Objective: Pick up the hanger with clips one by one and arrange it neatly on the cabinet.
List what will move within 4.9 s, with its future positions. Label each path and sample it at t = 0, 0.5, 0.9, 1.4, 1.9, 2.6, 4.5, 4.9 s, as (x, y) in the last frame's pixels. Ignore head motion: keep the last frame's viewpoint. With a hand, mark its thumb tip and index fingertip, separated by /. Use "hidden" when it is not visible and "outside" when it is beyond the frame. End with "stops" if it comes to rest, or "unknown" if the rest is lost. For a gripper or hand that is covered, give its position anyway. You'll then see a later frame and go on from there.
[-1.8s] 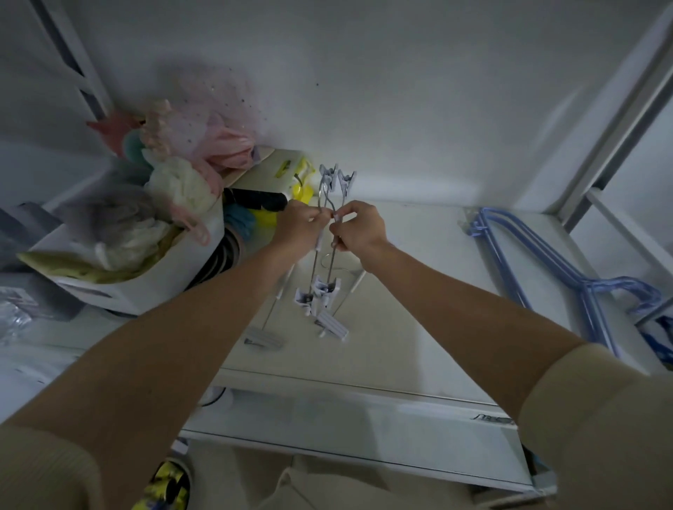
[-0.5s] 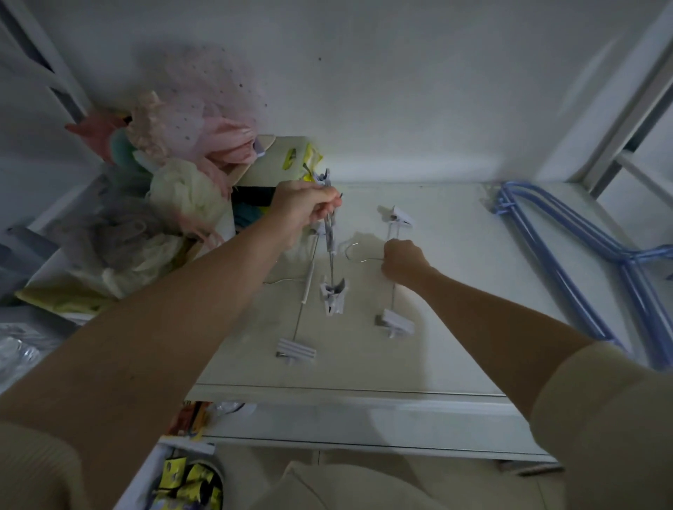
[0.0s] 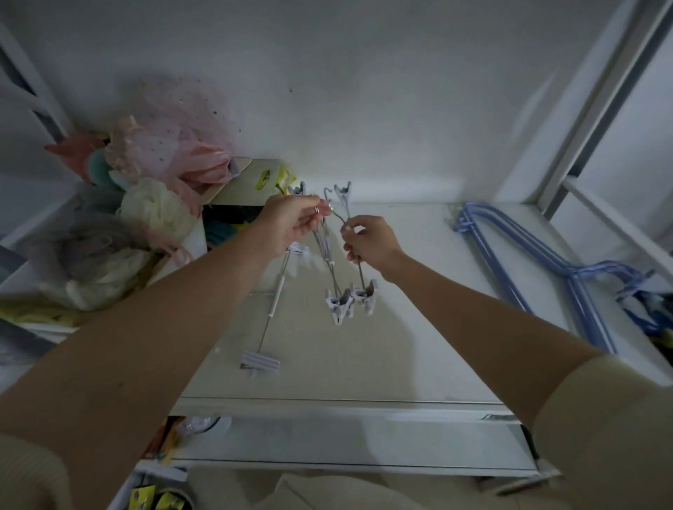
metal hanger with white clips: (321, 246) (279, 245) (257, 247) (262, 243) (331, 237) (353, 254) (301, 291) (302, 292)
metal hanger with white clips: (326, 248) (285, 247) (261, 249) (266, 245) (335, 239) (356, 256) (340, 297) (340, 297)
metal hanger with white clips: (354, 246) (309, 245) (284, 251) (290, 246) (360, 241) (381, 257) (346, 284) (346, 284)
metal hanger with white clips: (278, 294) (278, 294) (315, 283) (359, 270) (382, 239) (404, 259) (384, 291) (391, 295)
left hand: (320, 201)/(326, 204) (281, 199)/(287, 200) (264, 206)/(267, 208) (266, 195)/(272, 197) (344, 190)/(348, 191) (365, 206)/(370, 206) (269, 266)/(259, 264) (309, 289)/(315, 292)
right hand: (347, 230)/(342, 236) (321, 245)/(323, 239) unknown

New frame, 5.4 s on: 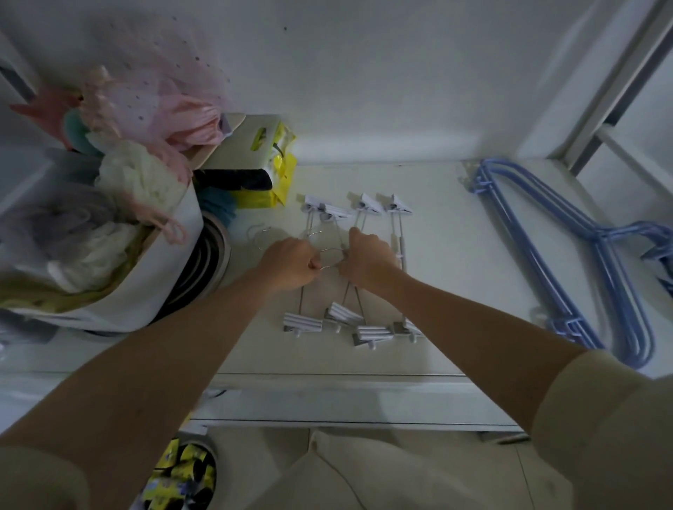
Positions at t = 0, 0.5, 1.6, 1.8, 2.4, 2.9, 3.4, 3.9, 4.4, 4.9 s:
metal hanger with white clips: (350, 269) (346, 257) (340, 260) stops
metal hanger with white clips: (354, 258) (354, 258) (358, 247) (358, 241) (375, 256) (380, 256) (377, 255) stops
metal hanger with white clips: (402, 260) (402, 260) (402, 260) (402, 260) (402, 260) (402, 260) (402, 260) (402, 260) (431, 258) (429, 247)
left hand: (313, 271)/(314, 279) (308, 245)/(313, 250) (305, 256)/(310, 256) (309, 248)/(313, 242) (328, 232)/(331, 235) (326, 240)/(332, 240) (326, 235)/(330, 234) (323, 244)/(326, 239) (358, 231)/(363, 236) (368, 234)/(370, 239)
right hand: (346, 264)/(352, 249) (343, 257)/(347, 239) (351, 255)/(355, 234) (350, 250)/(357, 228) (374, 272)/(370, 271) (382, 263)/(383, 269) (382, 259)/(379, 260) (375, 262)/(380, 261) (425, 249)/(433, 253) (415, 245)/(420, 248)

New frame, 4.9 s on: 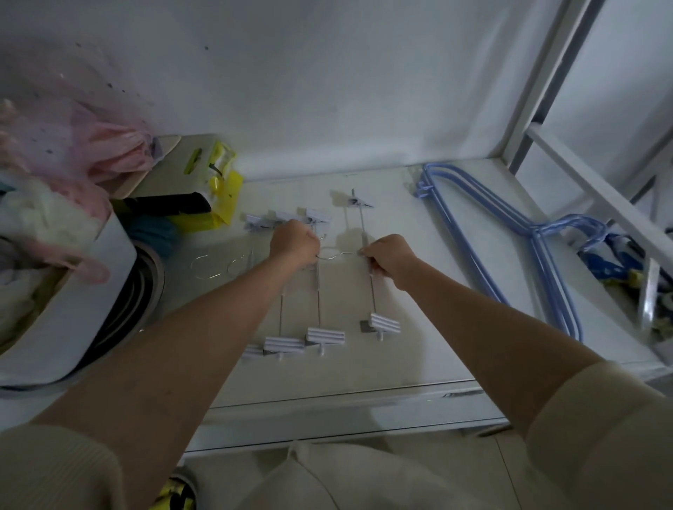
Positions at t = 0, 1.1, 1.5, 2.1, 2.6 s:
metal hanger with white clips: (369, 260) (355, 272) stops
left hand: (312, 250)/(315, 255) (298, 266)/(300, 268) (299, 271)/(300, 265) (280, 242)/(289, 243) (307, 227)/(314, 225)
right hand: (360, 257)/(365, 259) (352, 262)/(359, 263) (351, 262)/(358, 261) (346, 233)/(343, 224) (368, 223)/(369, 215)

